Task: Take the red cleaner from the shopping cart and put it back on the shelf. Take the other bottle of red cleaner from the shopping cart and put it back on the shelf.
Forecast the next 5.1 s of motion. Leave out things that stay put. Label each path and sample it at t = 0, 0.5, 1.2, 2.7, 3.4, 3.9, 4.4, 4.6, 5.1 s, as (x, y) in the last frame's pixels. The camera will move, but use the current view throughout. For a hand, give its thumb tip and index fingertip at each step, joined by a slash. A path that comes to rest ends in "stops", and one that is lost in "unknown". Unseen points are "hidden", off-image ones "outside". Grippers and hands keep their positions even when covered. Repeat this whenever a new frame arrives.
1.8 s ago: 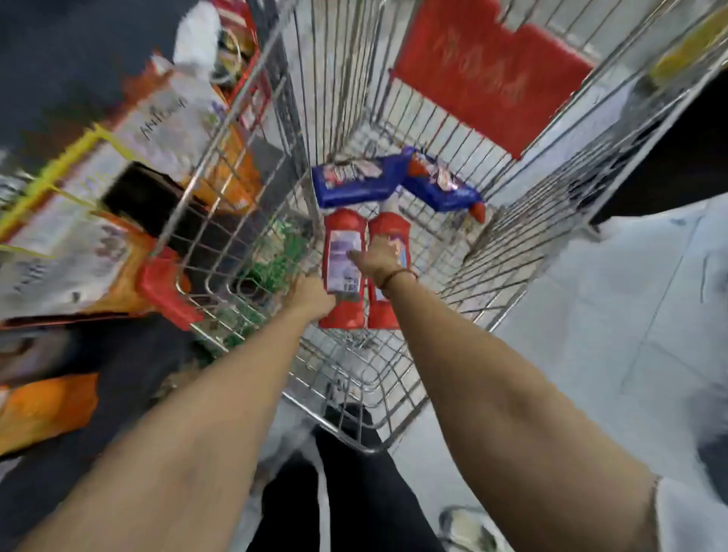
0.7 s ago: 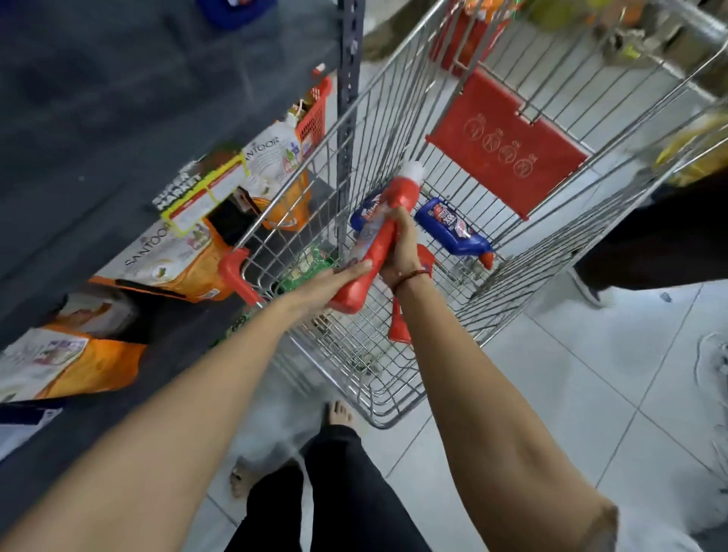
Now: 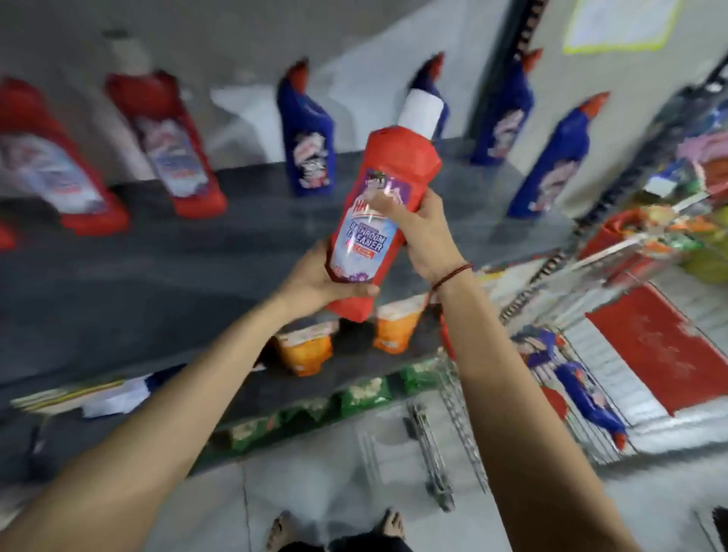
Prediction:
red Harpic cleaner bottle: (379, 216) (13, 188) outside hidden hidden outside stops
red Harpic cleaner bottle: (553, 402) hidden hidden (540, 413) (563, 252) (306, 166) (191, 201) (182, 203) hidden
left hand: (380, 297)/(368, 251) (93, 271)/(52, 227) (88, 275)/(12, 267) (548, 452)/(532, 442) (527, 321)/(517, 289) (320, 241)/(301, 212) (231, 271)/(217, 239) (225, 272)/(188, 248) (483, 307)/(483, 291)
right hand: (368, 201)/(370, 194) outside (5, 249)/(27, 202) (528, 397)/(542, 414) (543, 247)/(556, 244) (278, 178)/(308, 149) (164, 219)/(197, 182) (213, 226)/(236, 197) (519, 288)/(527, 289)

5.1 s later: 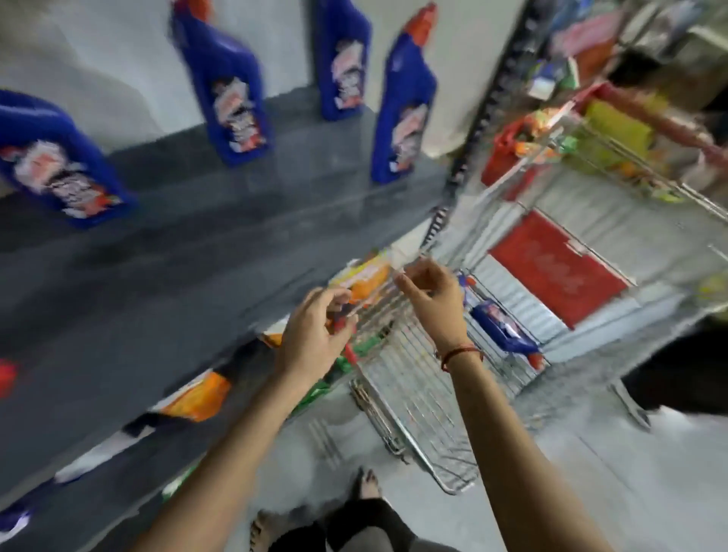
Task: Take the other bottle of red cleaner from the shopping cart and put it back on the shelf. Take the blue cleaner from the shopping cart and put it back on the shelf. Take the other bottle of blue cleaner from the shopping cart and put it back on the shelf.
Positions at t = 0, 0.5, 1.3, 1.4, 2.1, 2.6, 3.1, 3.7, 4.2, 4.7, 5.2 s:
blue Harpic cleaner bottle: (464, 285) (464, 285) (450, 310) (453, 309) (272, 219) (112, 245) (109, 269) stops
blue Harpic cleaner bottle: (504, 329) (504, 329) (504, 329) (504, 329) (504, 329) (504, 329) (504, 329) (504, 329) (510, 329) (504, 312) (515, 198)
left hand: (355, 318)/(352, 298) (433, 333)/(423, 309) (435, 314)/(439, 319) (443, 308)/(445, 309) (275, 232)/(254, 199) (68, 269)/(46, 240) (184, 309)/(146, 288) (458, 336)/(454, 320) (492, 311)/(485, 312) (483, 312)/(478, 302) (465, 255)/(448, 214)
right hand: (394, 279)/(401, 280) (456, 310)/(461, 321) (442, 318)/(450, 317) (446, 318)/(455, 314) (266, 278)/(290, 220) (95, 303)/(105, 232) (291, 264)/(302, 244) (500, 322)/(511, 323) (513, 322)/(504, 341) (505, 317)/(500, 323) (515, 204)/(497, 189)

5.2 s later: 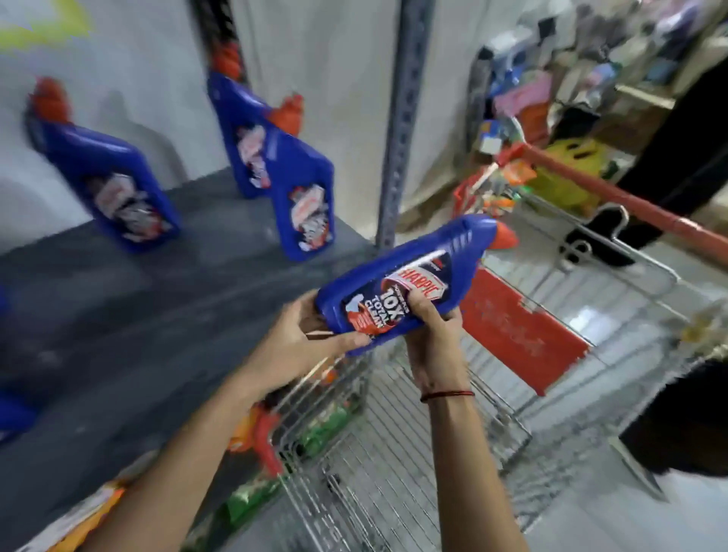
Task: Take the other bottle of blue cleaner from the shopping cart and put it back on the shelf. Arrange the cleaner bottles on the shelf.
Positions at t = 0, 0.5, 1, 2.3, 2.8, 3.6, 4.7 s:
blue Harpic cleaner bottle: (11, 414) (11, 414) (11, 414) (11, 414) outside outside outside
blue Harpic cleaner bottle: (409, 285) (129, 264) (166, 281) (182, 260) stops
left hand: (366, 350)/(353, 301) (182, 347)/(152, 298) (178, 348)/(155, 316) outside outside outside outside
right hand: (408, 292)/(406, 268) (153, 300)/(151, 240) (210, 345)/(213, 306) (57, 417)/(62, 379) (2, 422)/(19, 368) outside outside

